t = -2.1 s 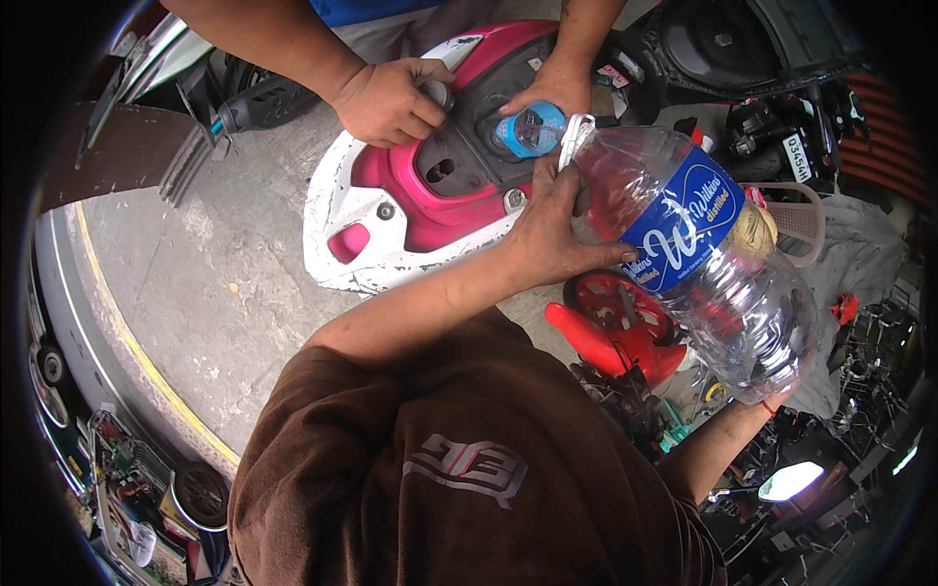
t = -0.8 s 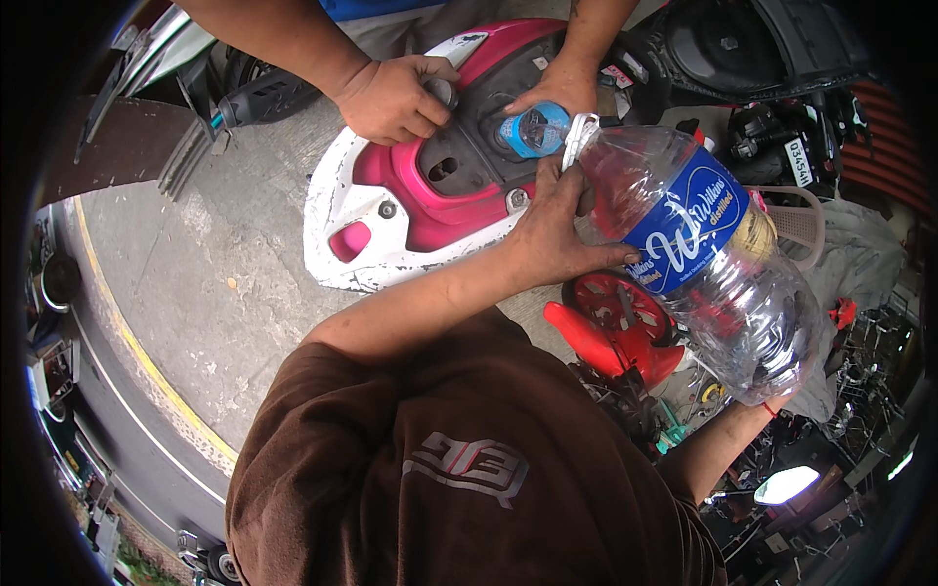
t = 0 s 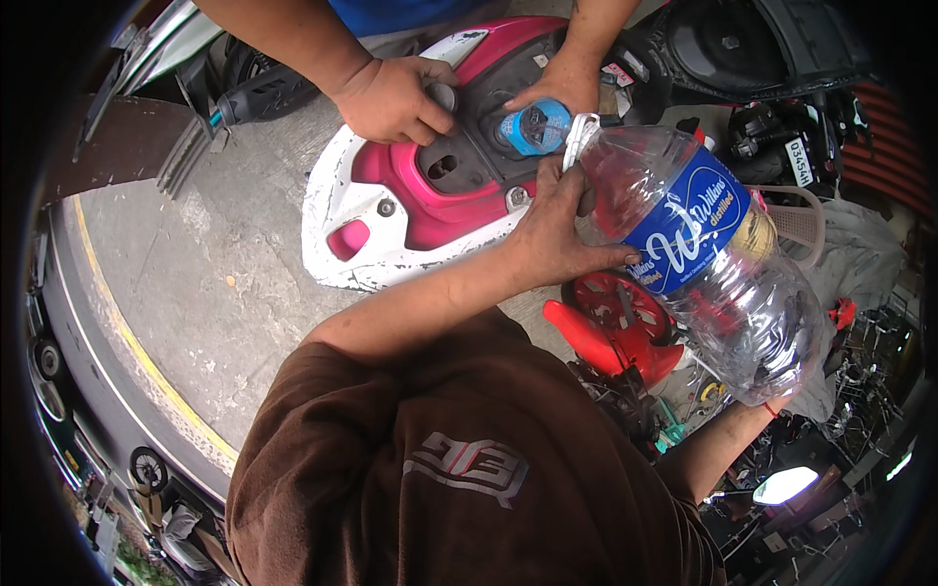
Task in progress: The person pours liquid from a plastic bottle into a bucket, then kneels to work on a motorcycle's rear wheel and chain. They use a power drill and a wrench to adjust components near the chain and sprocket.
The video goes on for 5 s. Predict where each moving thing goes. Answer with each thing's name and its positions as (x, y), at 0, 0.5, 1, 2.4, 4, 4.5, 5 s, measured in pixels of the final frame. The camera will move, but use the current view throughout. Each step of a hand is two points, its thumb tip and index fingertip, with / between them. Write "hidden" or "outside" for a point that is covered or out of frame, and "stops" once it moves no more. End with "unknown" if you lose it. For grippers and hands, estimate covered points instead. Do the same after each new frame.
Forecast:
large clear plastic bottle with blue label: (699, 246) (699, 246) (699, 243) (681, 239) hidden (623, 453) (428, 449)
small white bottle cap: hidden hidden hidden hidden (596, 358) (580, 456) hidden
right hand: (812, 331)/(801, 300) (814, 332)/(804, 304) (814, 333)/(808, 303) (783, 315)/(767, 283) (613, 352)/(595, 345) (593, 470)/(581, 444) (532, 423)/(548, 391)

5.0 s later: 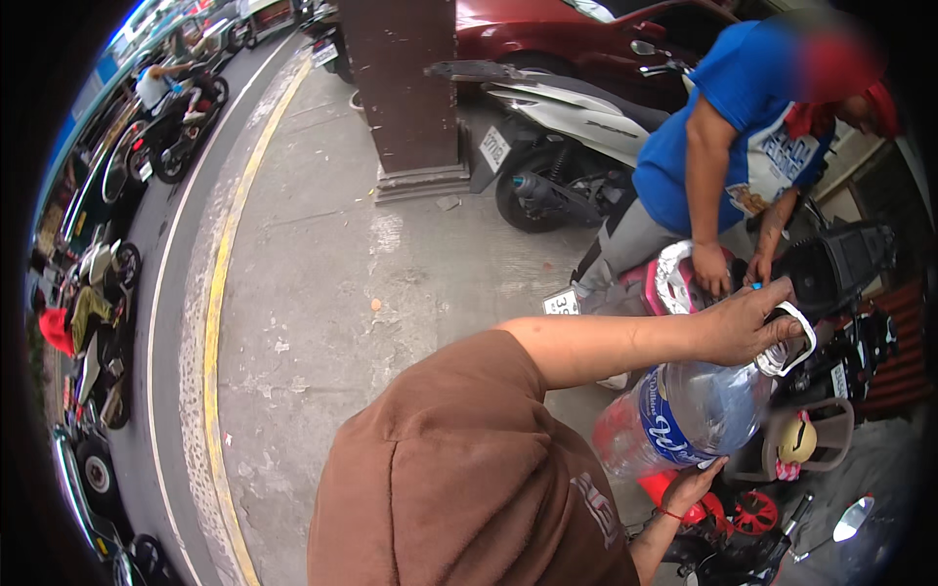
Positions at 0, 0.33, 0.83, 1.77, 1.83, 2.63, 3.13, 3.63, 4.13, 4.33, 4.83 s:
large clear plastic bottle with blue label: (682, 415) (561, 268) (334, 216) (238, 137) (240, 141) (278, 119) (312, 99) (325, 91) (329, 89) (330, 89) (336, 76)
small white bottle cap: hidden hidden hidden (401, 160) (409, 165) (385, 161) (327, 162) (276, 157) (268, 156) stops
left hand: (797, 328)/(784, 308) (515, 96)/(514, 101) (268, 174)/(238, 184) (233, 115)/(221, 120) (238, 116)/(226, 120) (301, 100)/(297, 98) (336, 87)/(337, 87) (345, 87)/(351, 87) (350, 85)/(356, 85) (350, 86)/(356, 86) (356, 79)/(362, 81)
right hand: (708, 456)/(715, 440) (602, 328)/(585, 313) (428, 221)/(402, 227) (391, 145)/(397, 164) (404, 150)/(411, 169) (386, 151)/(381, 169) (343, 158)/(322, 164) (293, 154)/(276, 160) (281, 155)/(266, 160) stops

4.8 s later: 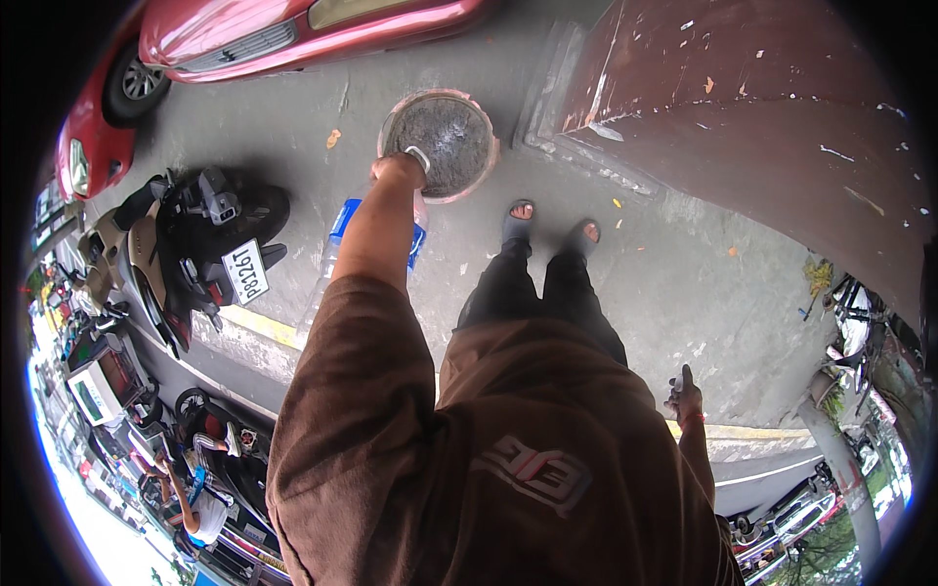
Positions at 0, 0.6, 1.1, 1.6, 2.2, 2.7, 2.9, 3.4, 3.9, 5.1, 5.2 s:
large clear plastic bottle with blue label: (375, 237) (337, 217) (297, 243) (289, 240) (269, 223) (262, 193) (251, 205) (254, 222) (275, 229) (379, 240) (384, 243)
small white bottle cap: (677, 384) (669, 377) (663, 382) (661, 378) (656, 375) (654, 369) (653, 367) (651, 360) (651, 357) stops
left hand: (416, 185)/(408, 171) (405, 181)/(401, 167) (393, 188)/(392, 173) (386, 191)/(383, 176) (376, 174)/(372, 161) (364, 179)/(365, 162) (368, 174)/(368, 157) (380, 175)/(377, 162) (391, 176)/(386, 162) (413, 180)/(406, 165) (414, 183)/(408, 167)
right hand: (686, 365)/(671, 383) (678, 360)/(664, 377) (672, 363)/(660, 380) (669, 360)/(656, 376) (664, 355)/(653, 371) (652, 352)/(637, 370) (656, 350)/(642, 360) (659, 344)/(649, 360) (658, 341)/(649, 355) stops

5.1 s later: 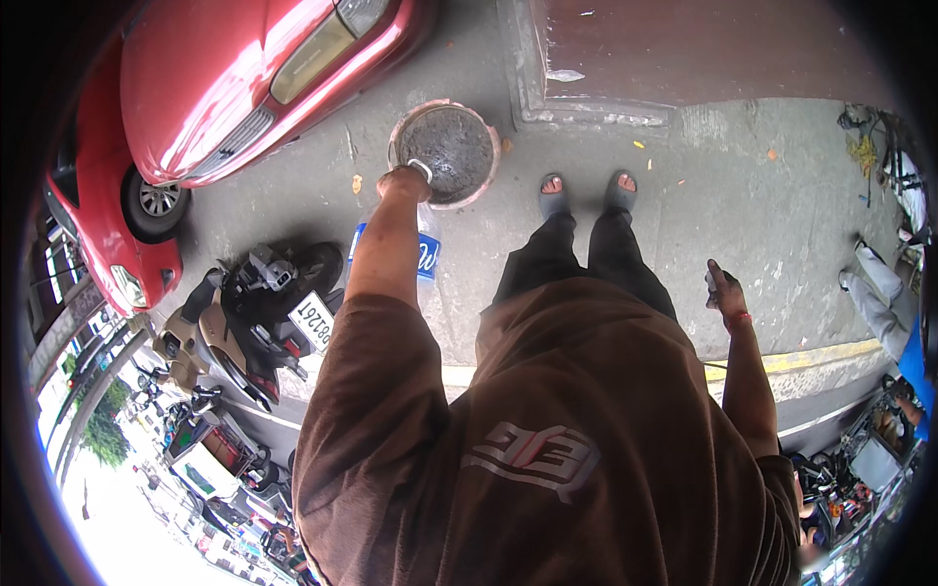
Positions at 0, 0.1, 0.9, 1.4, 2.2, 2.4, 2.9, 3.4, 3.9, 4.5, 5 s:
large clear plastic bottle with blue label: (413, 255) (419, 256) (421, 254) (423, 256) (632, 284) (719, 326) (805, 358) (868, 322) (896, 319) (917, 329) (922, 332)
small white bottle cap: (711, 281) (711, 282) (709, 285) (708, 284) (712, 231) (776, 311) (824, 382) (873, 343) (901, 341) (923, 347) hidden
left hand: (423, 193)/(414, 182) (425, 194)/(416, 183) (428, 198)/(417, 186) (427, 193)/(411, 179) (674, 266)/(683, 214) (740, 328)/(770, 289) (802, 371)/(830, 357) (860, 349)/(875, 332) (891, 339)/(901, 330) (915, 348)/(919, 341) (920, 347)/(924, 341)
right hand: (710, 261)/(708, 283) (710, 261)/(707, 283) (709, 264)/(707, 287) (710, 263)/(707, 286) (711, 245)/(714, 214) (772, 328)/(776, 296) (816, 386)/(828, 382) (867, 353)/(874, 345) (899, 342)/(903, 341) (919, 352)/(923, 350) unknown

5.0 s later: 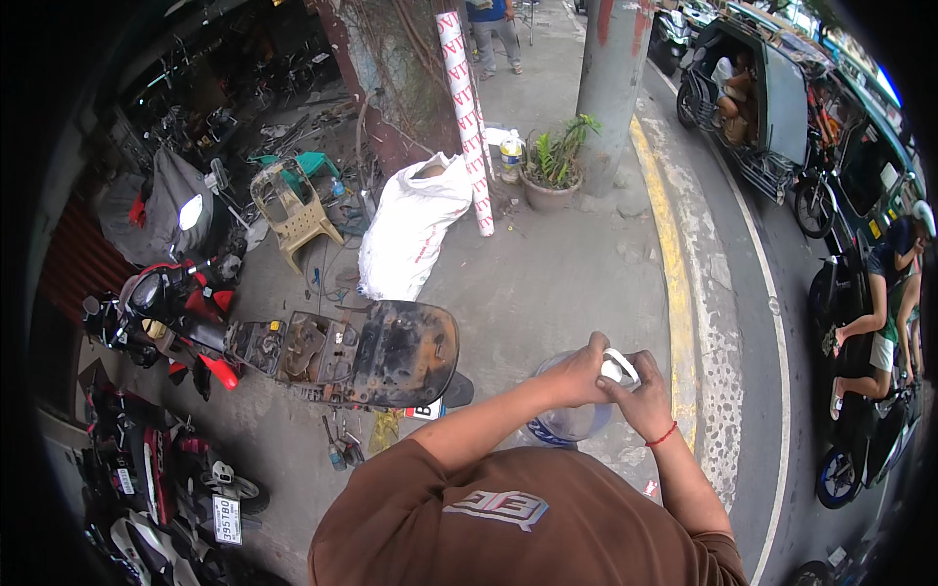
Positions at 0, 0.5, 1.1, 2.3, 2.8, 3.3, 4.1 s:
large clear plastic bottle with blue label: (572, 406) (578, 252) (545, 173) (483, 249) (549, 385) (528, 502) outside
small white bottle cap: (613, 371) (584, 217) (551, 158) (469, 281) (538, 405) (544, 540) outside
left hand: (614, 398)/(601, 351) (594, 246)/(568, 215) (563, 181)/(539, 159) (475, 268)/(460, 296) (540, 393)/(536, 420) (535, 528)/(552, 543) outside
right hand: (604, 384)/(618, 358) (581, 224)/(591, 217) (549, 162)/(557, 163) (523, 195)/(526, 199) (506, 239)/(510, 238) (486, 314)/(494, 309) (442, 467)/(442, 463)

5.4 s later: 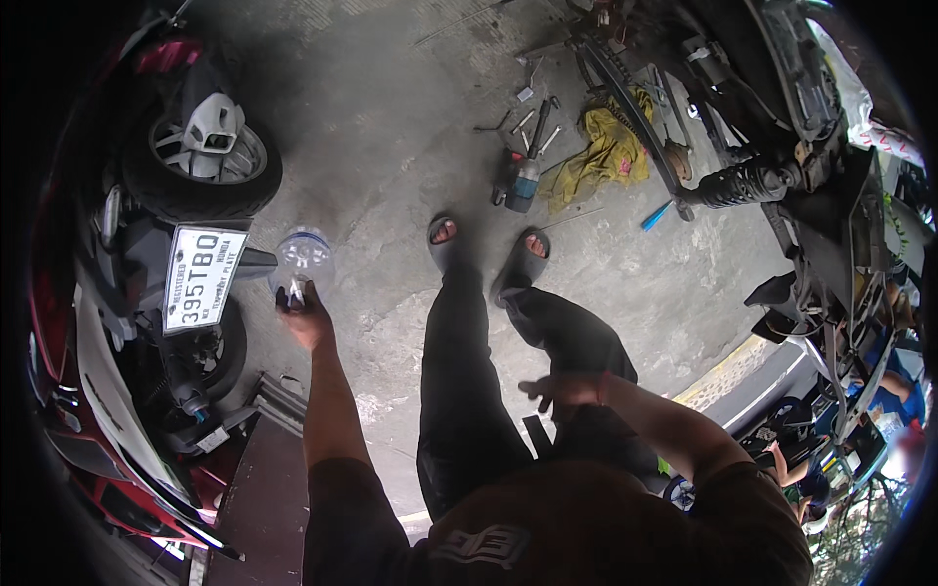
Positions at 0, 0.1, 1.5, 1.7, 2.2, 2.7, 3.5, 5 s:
large clear plastic bottle with blue label: (303, 264) (311, 257) (363, 200) stops
teal cordless impact drill: (522, 180) (522, 180) (497, 125) (497, 126) (498, 122) (495, 124) (497, 122) (483, 134)
left hand: (314, 285)/(300, 288) (338, 275)/(318, 271) (499, 123)/(502, 110) (506, 123)/(504, 113) (492, 116)/(492, 95) (512, 125)/(512, 111) (510, 122)/(510, 114) (488, 131)/(493, 115)
right hand: (520, 379)/(535, 393) (521, 332)/(527, 338) (545, 54)/(529, 49) (549, 52)/(531, 47) (559, 54)/(544, 45) (561, 43)/(545, 42) (623, 76)/(662, 80) (601, 83)/(613, 88)

